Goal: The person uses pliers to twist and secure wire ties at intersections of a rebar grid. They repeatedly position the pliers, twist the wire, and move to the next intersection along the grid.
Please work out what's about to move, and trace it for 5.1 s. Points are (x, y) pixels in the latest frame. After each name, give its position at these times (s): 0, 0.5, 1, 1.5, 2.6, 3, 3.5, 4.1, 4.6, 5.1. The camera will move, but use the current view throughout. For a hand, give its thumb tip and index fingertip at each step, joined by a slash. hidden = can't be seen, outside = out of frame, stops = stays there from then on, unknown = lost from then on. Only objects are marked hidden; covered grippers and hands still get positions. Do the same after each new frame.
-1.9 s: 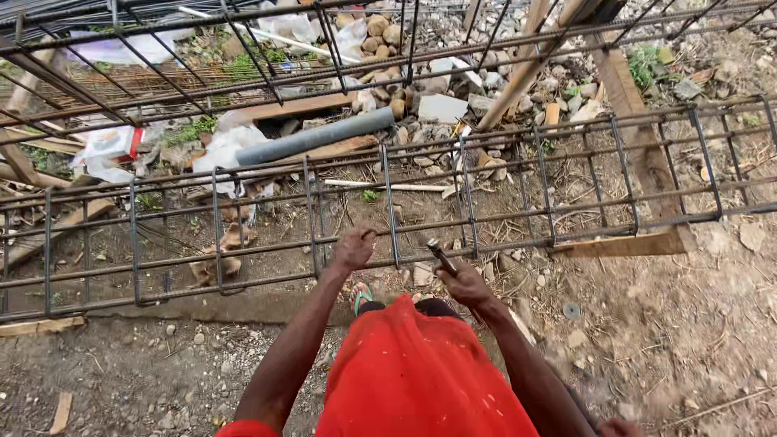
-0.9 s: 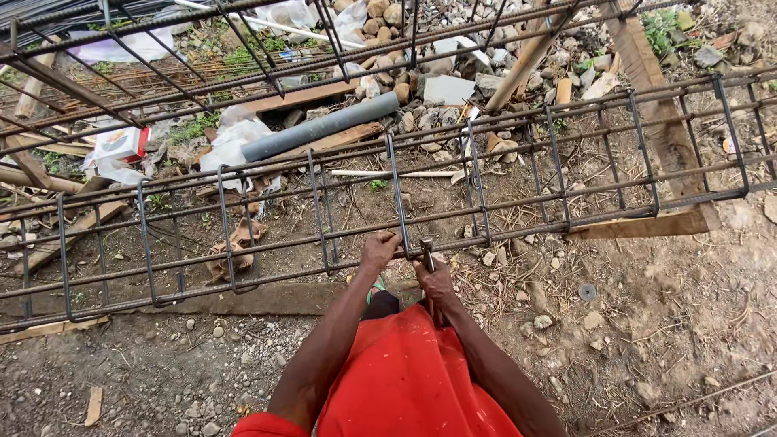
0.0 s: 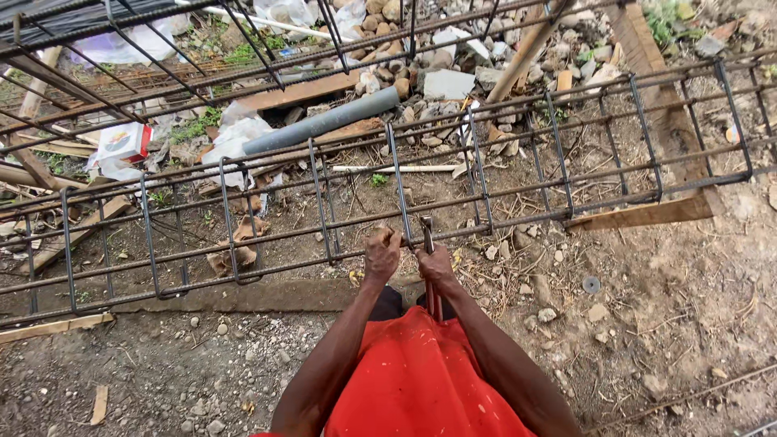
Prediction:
long metal pliers with red handles: (430, 255) (431, 253) (431, 257) (430, 251) (412, 281) (398, 278) (417, 271) (402, 267) (436, 262) (418, 293)
thin tie wire: (403, 243) (415, 250) (415, 242) (414, 245) (404, 255) (407, 249) hidden hidden (402, 259) (401, 262)
left hand: (394, 231)/(399, 243) (414, 251)/(415, 255) (414, 239)/(405, 242) (409, 239)/(408, 240) (408, 244)/(407, 247) (412, 238)/(405, 236) (419, 235)/(411, 236) (415, 242)/(409, 239) (414, 240)/(406, 240) (414, 232)/(403, 242)
right hand: (419, 251)/(419, 257) (417, 252)/(418, 255) (414, 253)/(409, 253) (414, 249)/(421, 251) (406, 261)/(404, 262) (390, 256)/(394, 264) (409, 256)/(411, 274) (404, 271)/(399, 256) (433, 263)/(431, 270) (412, 296)/(411, 284)

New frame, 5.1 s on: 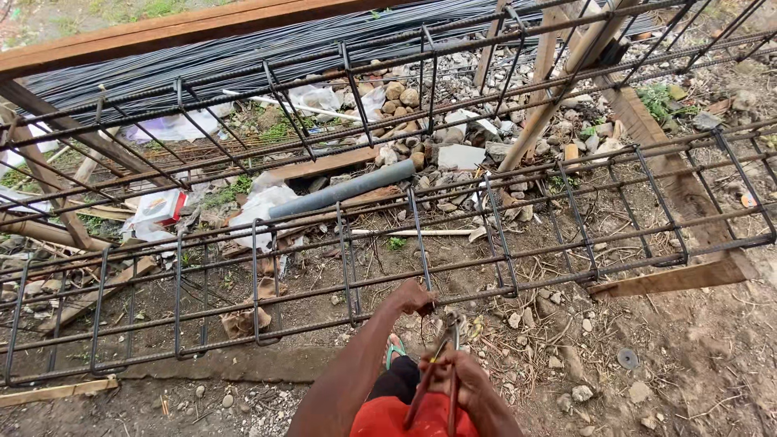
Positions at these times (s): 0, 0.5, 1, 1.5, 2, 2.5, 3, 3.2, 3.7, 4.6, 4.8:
long metal pliers with red handles: (443, 358) (427, 348) (429, 349) (452, 353) (447, 355) (446, 355) (459, 350) (456, 334) (468, 348) (475, 363) (470, 348)
left hand: (436, 294)/(425, 304) (436, 295)/(423, 304) (438, 296)/(427, 305) (435, 299)/(428, 308) (437, 296)/(424, 300) (438, 296)/(425, 300) (437, 296)/(426, 303) (435, 300)/(428, 315) (468, 356)/(485, 324) (478, 374)/(471, 358) (490, 362)/(473, 361)
right hand: (437, 361)/(435, 348) (425, 371)/(427, 351) (420, 362)/(419, 345) (448, 356)/(446, 351) (446, 371)/(428, 349) (445, 371)/(428, 365) (454, 359)/(456, 370) (462, 355)/(465, 347) (457, 357)/(465, 360) (477, 381)/(483, 377) (480, 376)/(489, 362)

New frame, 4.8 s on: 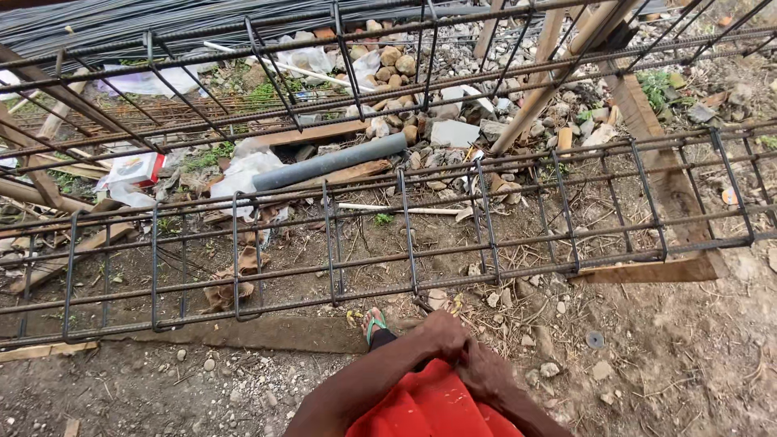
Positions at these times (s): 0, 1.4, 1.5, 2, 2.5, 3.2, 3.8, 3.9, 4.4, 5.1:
long metal pliers with red handles: (447, 334) (441, 328) (442, 331) (459, 330) (449, 324) (459, 300) (449, 286) (458, 273) (459, 263) (498, 230)
thin tie wire: hidden hidden hidden hidden hidden (425, 278) (415, 296) (417, 288) (387, 254) (361, 223)
left hand: (465, 349)/(449, 347) (468, 356)/(462, 347) (467, 352)/(461, 348) (469, 343)/(459, 335) (474, 364)/(476, 329) (436, 277)/(435, 273) (416, 299)/(424, 299) (420, 299)/(427, 302) (380, 244)/(383, 236) (363, 232)/(353, 228)
right hand: (454, 361)/(464, 348) (458, 372)/(451, 374) (455, 371)/(455, 382) (477, 359)/(486, 344) (473, 355)/(474, 340) (459, 332)/(462, 322) (449, 309)/(441, 313) (455, 296)/(447, 291) (452, 290)/(440, 295) (492, 256)/(493, 235)

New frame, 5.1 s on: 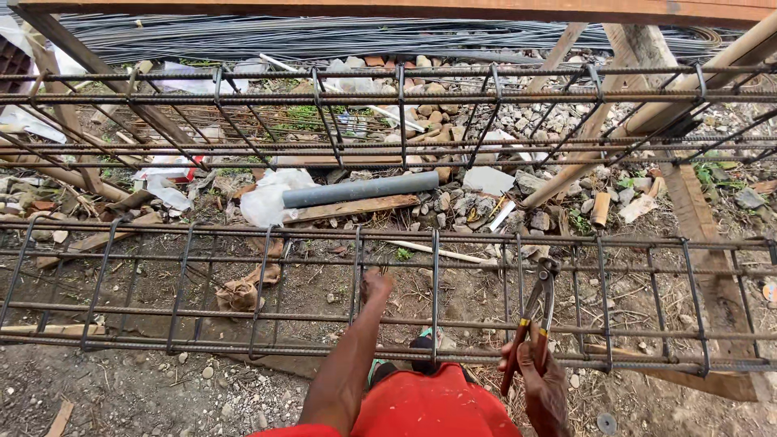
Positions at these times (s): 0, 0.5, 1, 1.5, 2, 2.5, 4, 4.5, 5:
long metal pliers with red handles: (534, 320) (510, 299) (501, 277) (427, 271) (458, 276) (699, 347) (494, 382) (483, 390) (486, 388)
thin tie wire: (386, 267) (389, 274) (402, 294) (406, 273) (396, 276) hidden hidden hidden hidden
left hand: (387, 277)/(378, 270) (385, 269)/(389, 270) (390, 265)/(397, 266) (409, 274)/(416, 279) (390, 265)/(389, 262) (371, 284)/(369, 288) (407, 287)/(425, 295) (454, 359)/(453, 369) (424, 307)/(419, 317)
right hand: (524, 349)/(527, 323) (504, 325)/(505, 297) (479, 291)/(474, 290) (411, 274)/(415, 276) (443, 282)/(442, 286) (646, 348)/(633, 339) (477, 393)/(471, 380) (471, 389)/(464, 389) (471, 389)/(467, 381)

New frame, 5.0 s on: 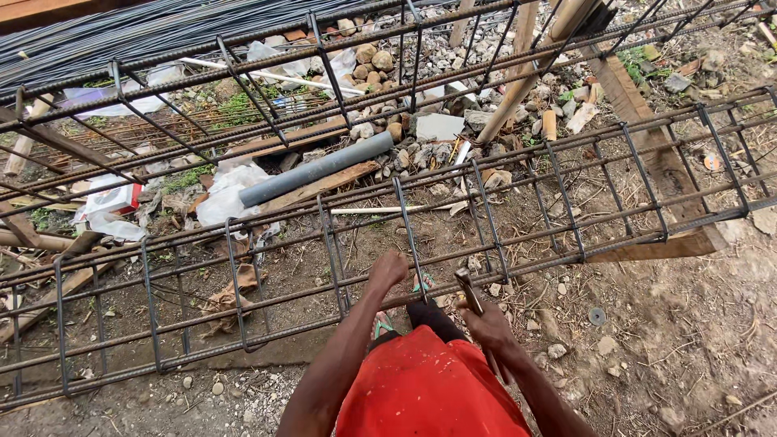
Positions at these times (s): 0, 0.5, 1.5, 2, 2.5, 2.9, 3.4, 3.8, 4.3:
long metal pliers with red handles: (477, 310) (449, 281) (439, 277) (443, 281) (439, 279) (438, 279) (434, 274) (437, 269) (428, 265)
thin tie wire: hidden (412, 262) (407, 256) (409, 258) (412, 246) (417, 257) (417, 271) stops
left hand: (403, 258)/(402, 269) (403, 242)/(405, 251) (403, 244)/(404, 244) (405, 251)/(409, 254) (406, 253)/(403, 240) (415, 248)/(413, 248) (416, 264)/(414, 269) (411, 292)/(413, 279) (420, 280)/(406, 278)
right hand: (463, 314)/(458, 309) (437, 287)/(438, 290) (428, 280)/(424, 278) (433, 288)/(432, 289) (427, 285)/(426, 290) (425, 282)/(423, 287) (421, 276)/(419, 281) (419, 267)/(425, 275) (416, 272)/(416, 275)

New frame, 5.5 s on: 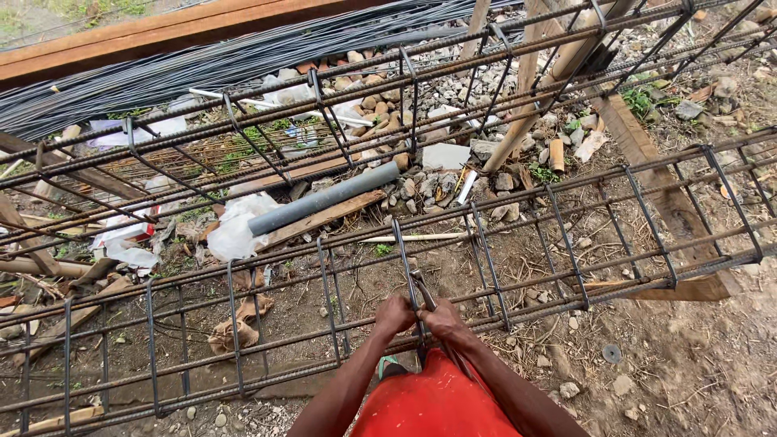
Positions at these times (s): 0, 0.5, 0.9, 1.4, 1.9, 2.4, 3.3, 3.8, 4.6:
long metal pliers with red handles: (432, 308) (439, 307) (443, 309) (444, 300) (414, 298) (435, 296) (471, 301) (459, 288) (483, 333)
left hand: (410, 314)/(409, 318) (407, 296)/(411, 292) (404, 300)/(410, 301) (408, 312)/(406, 295) (417, 317)/(414, 298) (417, 312)/(413, 299) (411, 302)/(411, 304) (413, 300)/(413, 302) (459, 330)/(453, 313)
right hand: (419, 314)/(420, 315) (431, 320)/(432, 321) (425, 310)/(429, 313) (428, 305)/(428, 308) (412, 309)/(415, 313) (436, 308)/(441, 304) (493, 308)/(479, 307) (473, 294)/(465, 287) (447, 339)/(459, 350)

